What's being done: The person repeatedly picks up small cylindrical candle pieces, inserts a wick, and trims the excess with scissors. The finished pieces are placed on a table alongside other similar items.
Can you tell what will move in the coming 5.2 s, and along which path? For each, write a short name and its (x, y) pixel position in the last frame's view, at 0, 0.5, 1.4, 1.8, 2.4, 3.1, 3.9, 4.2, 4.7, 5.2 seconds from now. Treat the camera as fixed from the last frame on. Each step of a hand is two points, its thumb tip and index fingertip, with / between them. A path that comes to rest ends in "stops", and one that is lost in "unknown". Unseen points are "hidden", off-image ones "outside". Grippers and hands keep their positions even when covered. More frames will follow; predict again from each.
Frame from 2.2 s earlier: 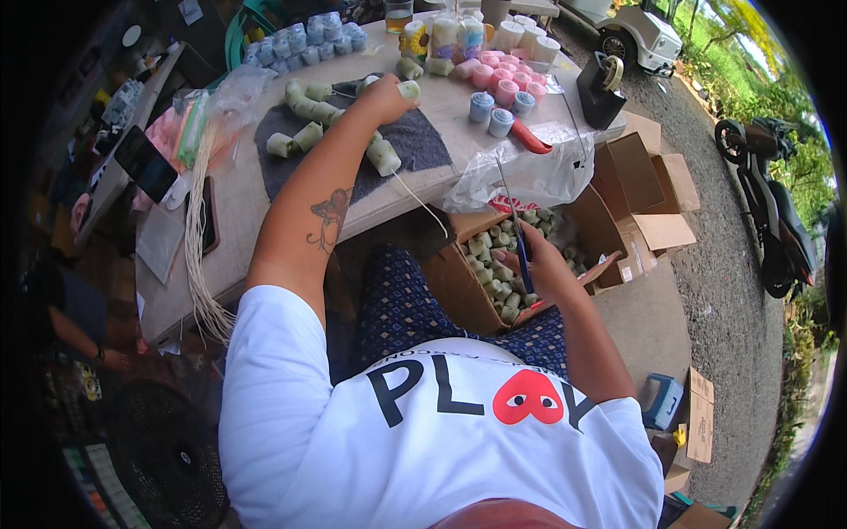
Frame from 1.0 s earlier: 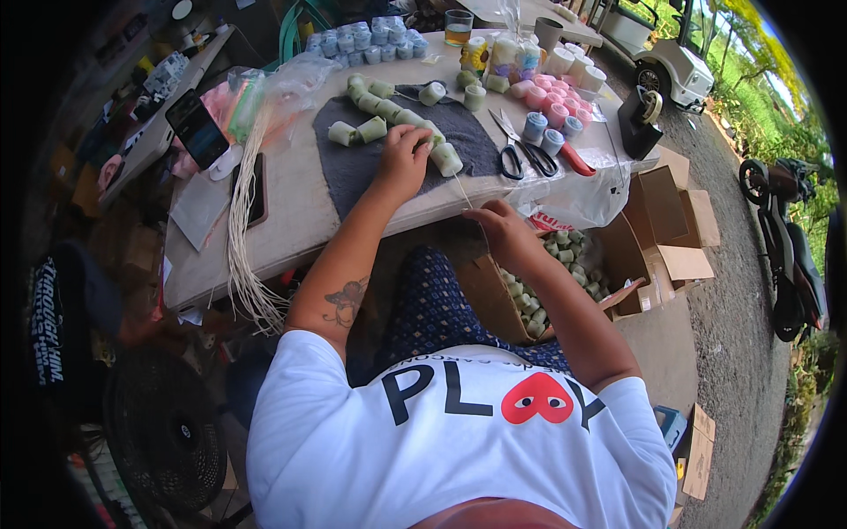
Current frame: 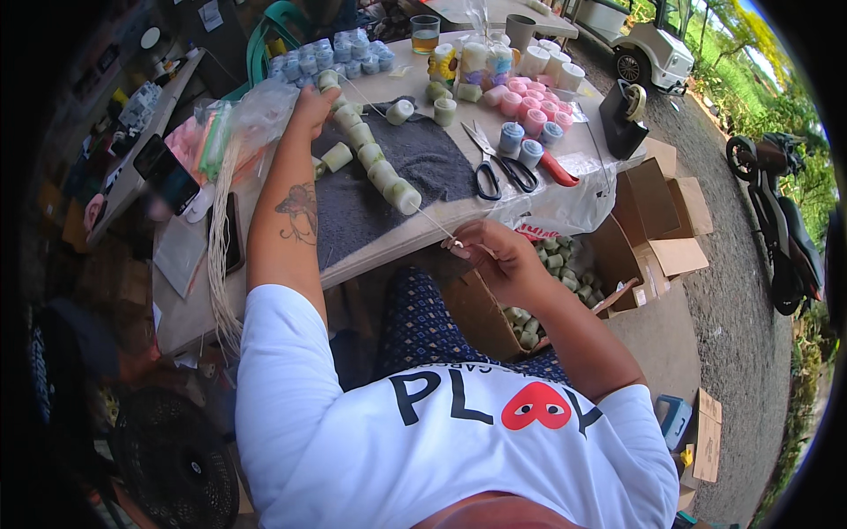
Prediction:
green candles threaded on a wick: (367, 148) (403, 182) (397, 176) (389, 174) (393, 179) (403, 185) stops
small green candle: (404, 197) (478, 195) (461, 219) (458, 191) (453, 195) stops
left hand: (340, 90)/(318, 85) (375, 130)/(359, 100) (453, 213)/(460, 160) (464, 205)/(471, 183) (472, 218)/(480, 199) (476, 347)/(474, 342) (522, 237)/(523, 231) (540, 255)/(547, 229) (522, 227)/(522, 222) (520, 233)/(517, 230)
right hand: (466, 249)/(461, 243) (569, 170)/(569, 165) (554, 227)/(543, 227) (544, 238)/(536, 237) (557, 240)/(544, 241) (554, 229)/(542, 231) (537, 245)/(528, 242) (544, 249)/(538, 241) (536, 243)/(535, 241) (533, 241)/(531, 236)

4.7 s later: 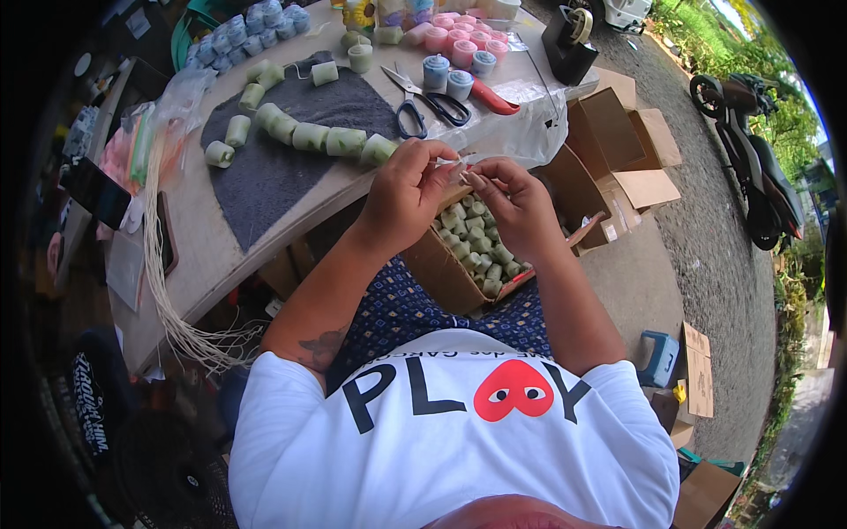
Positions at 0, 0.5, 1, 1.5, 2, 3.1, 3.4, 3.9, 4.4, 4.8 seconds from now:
left hand: (452, 163)/(451, 158) (451, 171)/(447, 168) (439, 164)/(437, 162) (422, 160)/(427, 165) (439, 168)/(429, 170) (438, 177)/(439, 172) (436, 176)/(438, 171) (435, 170)/(434, 167) (422, 153)/(420, 149) (424, 149)/(423, 146)
right hand: (473, 180)/(472, 179) (467, 177)/(466, 173) (451, 184)/(443, 187) (445, 186)/(437, 173) (459, 172)/(438, 177) (456, 183)/(452, 179) (457, 178)/(447, 173) (451, 173)/(450, 166) (447, 151)/(441, 143) (443, 156)/(439, 144)

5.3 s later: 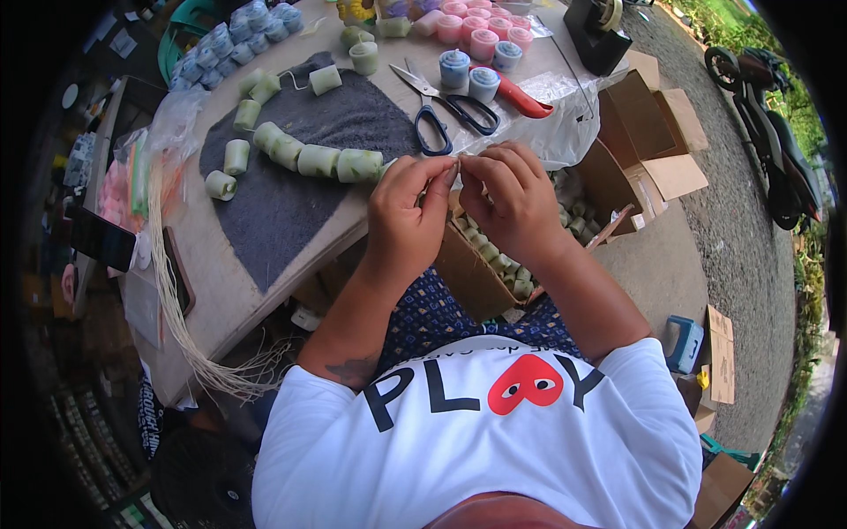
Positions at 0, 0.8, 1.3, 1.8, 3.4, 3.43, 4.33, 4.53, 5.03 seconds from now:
green candles threaded on a wick: (316, 160) (315, 159) (314, 159) (313, 160) (308, 170) (311, 170) (294, 201) (294, 192) (279, 187)
small green candle: hidden hidden hidden (390, 167) (413, 186) (415, 185) (424, 238) (401, 215) (367, 234)
left hand: (448, 173)/(449, 168) (440, 176)/(443, 170) (435, 181)/(439, 183) (437, 192)/(437, 192) (414, 208)/(416, 153) (417, 208)/(420, 157) (476, 272)/(433, 190) (443, 254)/(400, 171) (397, 252)/(367, 200)
right hand: (465, 188)/(466, 163) (464, 185)/(452, 163) (466, 195)/(456, 174) (453, 222)/(450, 200) (526, 232)/(532, 222) (529, 235)/(535, 226) (412, 236)/(398, 216) (409, 230)/(394, 213) (445, 122)/(454, 111)

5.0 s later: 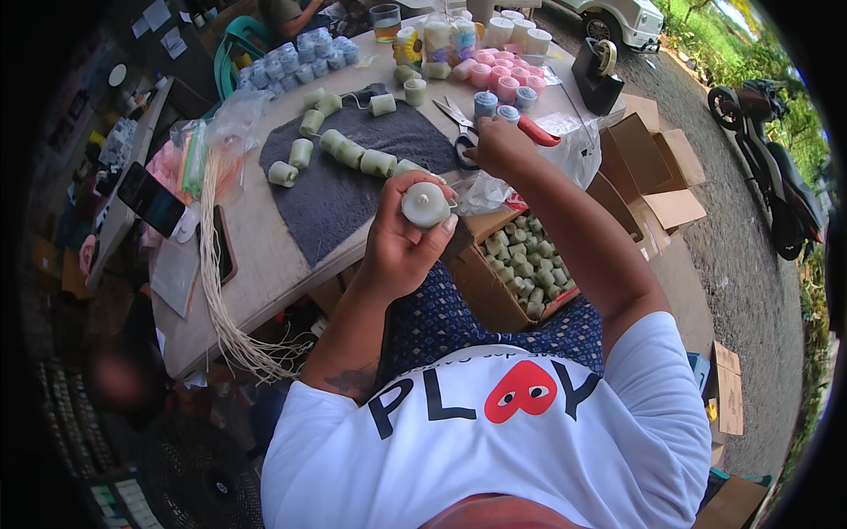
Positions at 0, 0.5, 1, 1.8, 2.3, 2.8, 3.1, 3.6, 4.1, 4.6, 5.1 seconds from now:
dark-handled scissors: (466, 127) (478, 141) (614, 155) (570, 167) (552, 166) (547, 166) (513, 260) (459, 246) (512, 179) (477, 136) (477, 136)
green candles threaded on a wick: (364, 159) (367, 159) (375, 161) (372, 158) (367, 158) (368, 155) (351, 152) (346, 153) (376, 163) (367, 160) (368, 147)
small green candle: (425, 204) (448, 201) (469, 196) (463, 183) (455, 184) (457, 177) (405, 177) (394, 187) (413, 122) (424, 106) (424, 106)
left hand: (445, 222)/(429, 177) (478, 209)/(461, 175) (483, 200)/(473, 178) (475, 186)/(466, 166) (474, 191)/(464, 170) (475, 175)/(464, 158) (383, 154)/(413, 134) (369, 168)/(393, 139) (440, 107)/(411, 121) (374, 176)/(376, 148) (369, 137)/(369, 110)
right hand: (477, 148)/(484, 140) (490, 175)/(510, 160) (572, 206)/(579, 163) (514, 205)/(519, 166) (504, 205)/(509, 175) (497, 210)/(502, 171) (538, 313)/(501, 304) (460, 263)/(452, 278) (521, 189)/(534, 184) (478, 234)/(451, 218) (486, 199)/(481, 200)

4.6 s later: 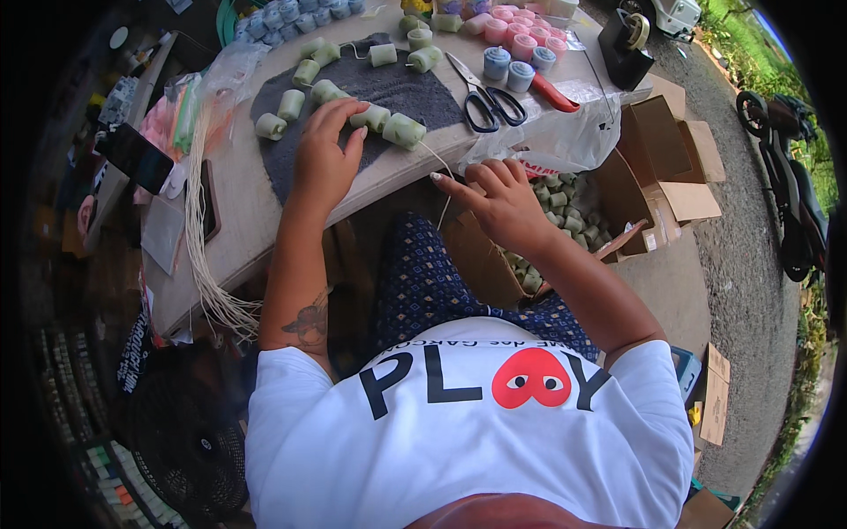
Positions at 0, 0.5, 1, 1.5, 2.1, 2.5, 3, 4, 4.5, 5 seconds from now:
green candles threaded on a wick: (363, 115) (364, 102) (369, 81) (365, 102) (356, 90) stops
left hand: (364, 133)/(367, 103) (364, 91)/(368, 63) (313, 35)/(283, 35) (353, 65)/(334, 31) (423, 141)/(424, 106) (476, 182)/(472, 174) (471, 178)/(468, 184) (499, 186)/(499, 181) (489, 164)/(486, 158) (475, 159)/(490, 155)
right hand: (475, 202)/(445, 181) (480, 165)/(476, 166) (533, 137)/(516, 146) (541, 95)/(521, 85) (538, 129)/(521, 118) (494, 196)/(494, 183) (496, 187)/(492, 173) (506, 200)/(511, 185) (499, 191)/(498, 186) (492, 180)/(496, 168)

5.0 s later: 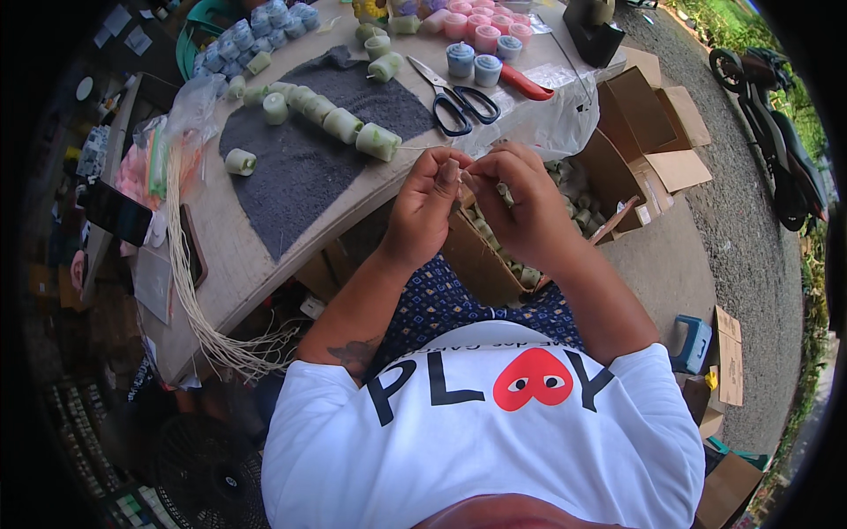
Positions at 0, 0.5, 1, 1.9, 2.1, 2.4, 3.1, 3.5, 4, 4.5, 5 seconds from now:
green candles threaded on a wick: (323, 112) (323, 114) (326, 113) (323, 113) (323, 113) (312, 110) (302, 125) (299, 129) (298, 138) (301, 114) (304, 114)
left hand: (450, 167)/(466, 159) (460, 165)/(452, 177) (465, 164)/(456, 167) (446, 212)/(436, 217) (434, 221)/(432, 195) (369, 167)/(388, 120) (448, 199)/(423, 141) (433, 192)/(419, 140) (427, 195)/(419, 149) (446, 204)/(429, 144) (426, 188)/(407, 134)
right hand: (472, 187)/(474, 174) (479, 180)/(467, 181) (470, 184)/(479, 167) (468, 231)/(465, 218) (478, 226)/(474, 213) (496, 212)/(497, 193) (476, 199)/(473, 176) (488, 200)/(487, 150) (464, 218)/(451, 194) (458, 205)/(460, 189) (450, 167)/(445, 143)

